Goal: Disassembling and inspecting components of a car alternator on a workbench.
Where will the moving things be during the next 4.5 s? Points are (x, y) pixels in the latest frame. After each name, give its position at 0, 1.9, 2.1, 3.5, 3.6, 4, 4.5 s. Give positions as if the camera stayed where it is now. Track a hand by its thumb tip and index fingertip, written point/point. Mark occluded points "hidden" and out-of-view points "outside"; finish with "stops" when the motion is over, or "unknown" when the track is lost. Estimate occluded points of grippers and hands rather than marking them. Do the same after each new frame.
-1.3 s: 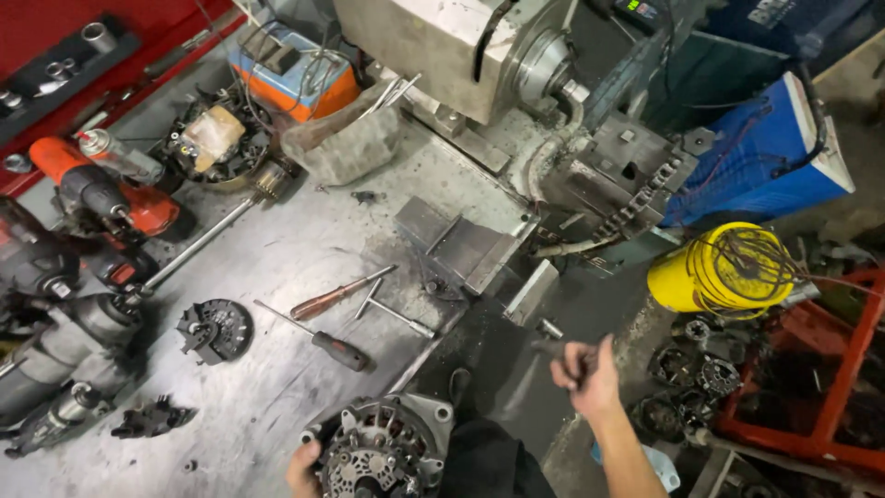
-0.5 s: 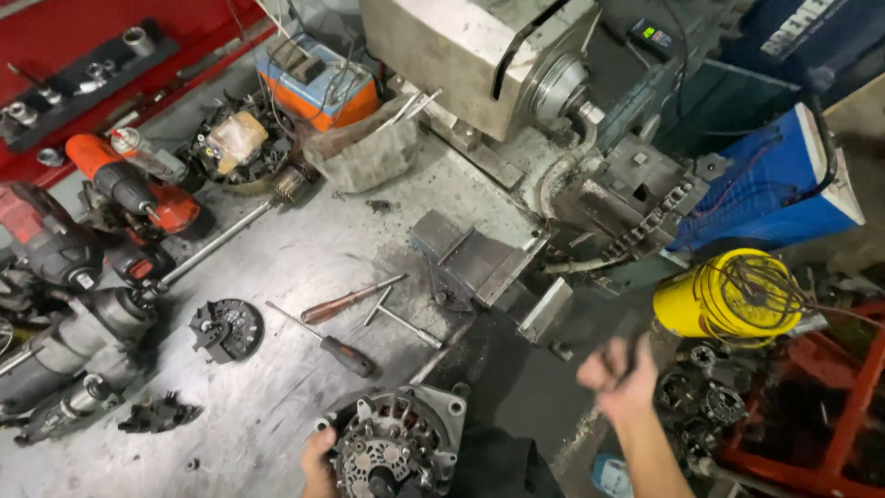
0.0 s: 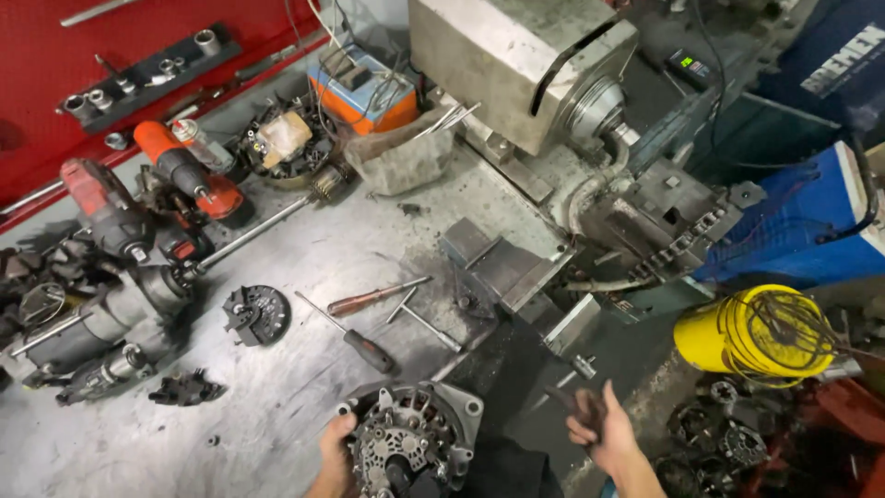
silver car alternator with pulley: (407, 440) hidden (422, 455) (524, 382) (524, 384) (528, 378) (543, 403)
steel vise handle bar: (564, 383) (607, 351) (582, 373) (612, 352) stops
right hand: (610, 380)/(587, 406) (671, 326)/(645, 354) (610, 399)/(584, 421) (526, 384)/(492, 369) (525, 375)/(494, 359) (546, 371)/(512, 337) (567, 405)/(540, 386)

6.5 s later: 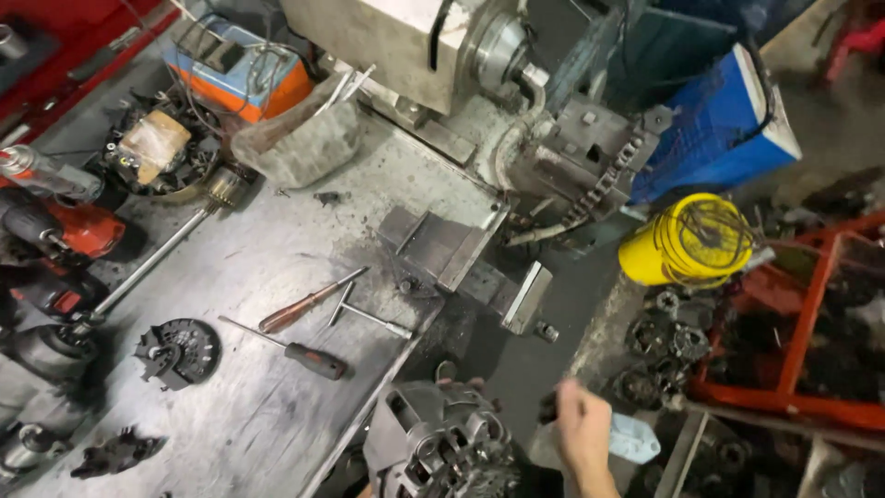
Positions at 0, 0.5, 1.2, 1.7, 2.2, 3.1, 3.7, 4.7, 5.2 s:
silver car alternator with pulley: hidden hidden (396, 407) (419, 414) (423, 403) (442, 394) (443, 393) (437, 386) (443, 383)
steel vise handle bar: (548, 333) (548, 349) (552, 351) (540, 382) (540, 371) (542, 386) (568, 350) (542, 360) (522, 360)
right hand: (554, 381)/(542, 392) (617, 345)/(600, 382) (595, 349)/(577, 352) (549, 367)/(544, 376) (553, 340)/(554, 347) (552, 399)/(539, 396) (590, 383)/(569, 394) (653, 358)/(560, 339) (532, 341)/(521, 319)

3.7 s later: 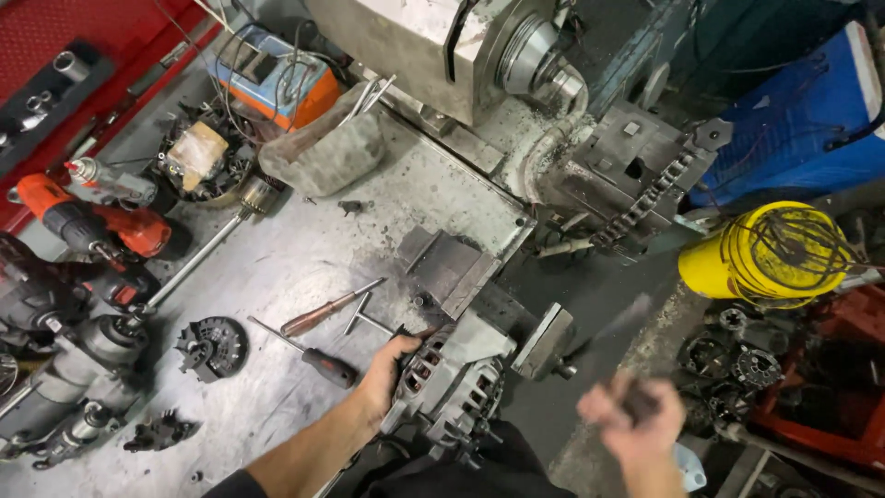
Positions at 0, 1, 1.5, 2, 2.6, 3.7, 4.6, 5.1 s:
silver car alternator with pulley: (451, 385) (440, 379) (444, 377) (454, 406) (448, 410) (462, 396) (456, 427) (456, 427)
steel vise handle bar: (597, 340) (559, 352) (556, 348) (550, 368) (539, 382) (576, 378) (576, 381) (589, 367)
screwdriver with reddish-brown handle: (328, 310) (328, 310) (328, 310) (328, 310) (328, 310) (328, 310) (297, 376) outside
left hand: (414, 342)/(442, 343) (403, 340)/(429, 345) (404, 339)/(429, 350) (412, 344)/(435, 355) (418, 346)/(439, 359) (402, 360)/(436, 357) (310, 359)/(291, 346) (364, 478)/(358, 465)
right hand: (630, 373)/(606, 384) (697, 349)/(594, 328) (572, 328)/(561, 304) (511, 370)/(507, 373) (503, 401)/(506, 416) (592, 352)/(583, 352) (624, 329)/(619, 333) outside

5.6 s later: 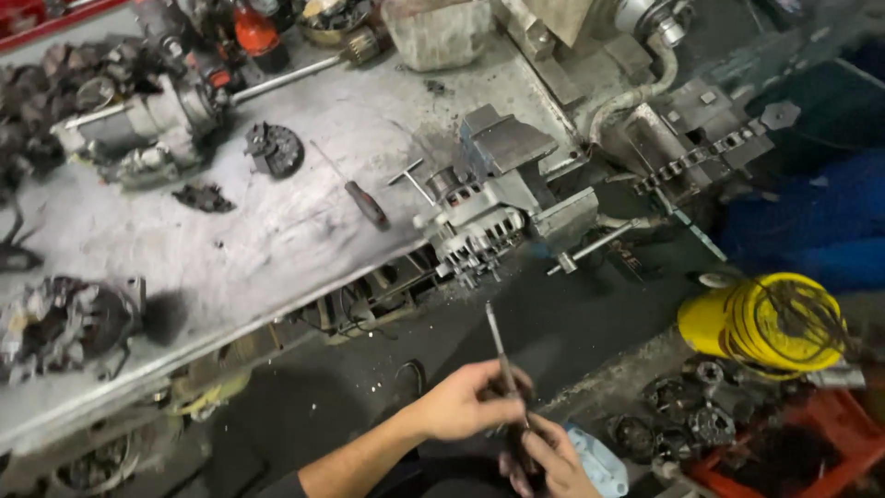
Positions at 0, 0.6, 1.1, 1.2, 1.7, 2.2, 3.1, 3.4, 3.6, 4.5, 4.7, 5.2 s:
screwdriver with reddish-brown handle: (509, 387) (541, 376) (534, 360) (535, 364) (536, 363) (536, 359) (541, 357) (543, 358) (543, 362) (530, 334) (517, 334) (520, 329)
left hand: (517, 413)/(524, 394) (506, 329)/(503, 324) (495, 313)/(481, 297) (497, 316)/(479, 295) (476, 297)/(473, 289) (485, 300)/(483, 296) (498, 302)/(490, 306) (504, 302)/(499, 308) (508, 302)/(502, 307) (432, 224)/(476, 218) (429, 215)/(475, 209) (477, 292)/(506, 298)
right hand: (528, 430)/(508, 417) (545, 390)/(529, 392) (536, 370)/(518, 370) (538, 371)/(521, 371) (542, 371)/(526, 376) (540, 367)/(525, 367) (536, 372)/(536, 354) (539, 375)/(543, 352) (545, 373)/(534, 358) (533, 348)/(532, 342) (527, 350)/(518, 358) (537, 345)/(530, 354)

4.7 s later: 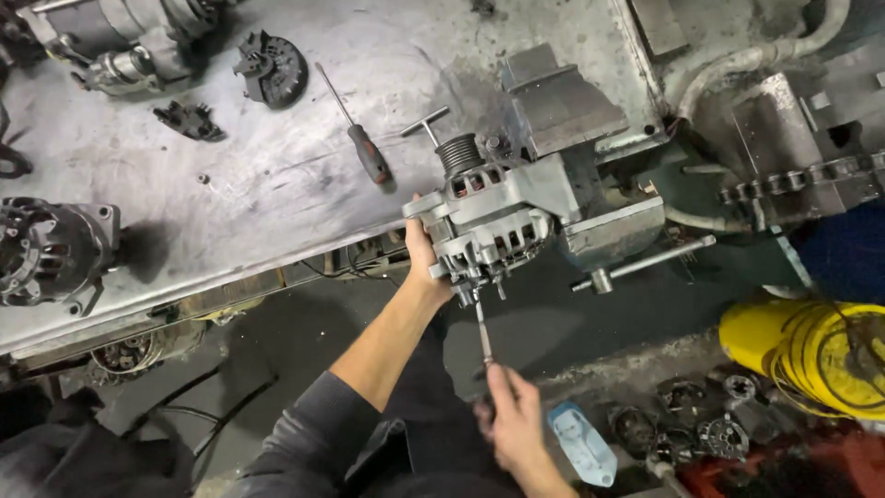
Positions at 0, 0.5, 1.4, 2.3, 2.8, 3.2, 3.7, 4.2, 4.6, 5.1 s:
screwdriver with reddish-brown handle: (488, 357) (495, 350) (507, 381) (497, 375) (501, 375) (497, 344) (496, 352) (500, 342) (497, 347) (490, 358)
left hand: (417, 197)/(475, 198) (458, 295)/(489, 307) (483, 308)/(486, 311) (481, 293)/(488, 307) (482, 287)/(486, 308) (477, 275)/(483, 284) (470, 268)/(479, 278) (491, 294)/(488, 290) (485, 291)/(488, 285) (479, 288)/(483, 286)
right hand: (497, 371)/(486, 375) (513, 361)/(501, 374) (524, 380)/(501, 374) (510, 368)/(493, 380) (514, 368)/(504, 365) (506, 360)/(507, 347) (498, 358)/(501, 341) (516, 346)/(508, 354) (514, 348)/(504, 340) (504, 360)/(486, 363)

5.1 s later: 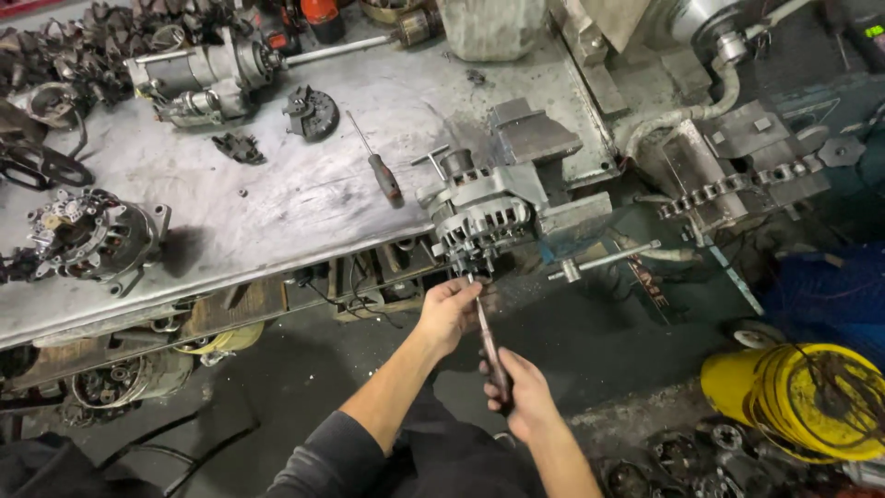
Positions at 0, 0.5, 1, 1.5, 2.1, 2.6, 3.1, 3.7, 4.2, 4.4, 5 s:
silver car alternator with pulley: (478, 210) (478, 210) (478, 210) (478, 210) (478, 210) (478, 210) (478, 210) (478, 210) (478, 210) (468, 231) (480, 238)
steel vise handle bar: (604, 261) (604, 261) (604, 261) (604, 261) (604, 261) (604, 261) (604, 261) (594, 279) (613, 261) (618, 274) (617, 266)
screwdriver with reddish-brown handle: (491, 349) (497, 340) (490, 340) (495, 346) (484, 348) (484, 356) (470, 342) (272, 216) (287, 161) stops
left hand: (480, 284)/(484, 285) (486, 276)/(486, 279) (486, 275)/(485, 279) (486, 279)/(481, 282) (471, 283)/(466, 284) (476, 290)/(478, 292) (481, 301)/(482, 305) (342, 172)/(328, 178) (416, 210)/(417, 204) (421, 211)/(459, 220) (452, 227)/(485, 228)
right hand: (503, 351)/(487, 357) (495, 354)/(497, 352) (498, 350)/(498, 351) (501, 352)/(497, 353) (491, 355)/(485, 356) (494, 362)/(483, 367) (539, 326)/(537, 322) (615, 300)/(618, 304) (636, 304)/(635, 279) (647, 301)/(645, 290) (661, 308)/(665, 292)

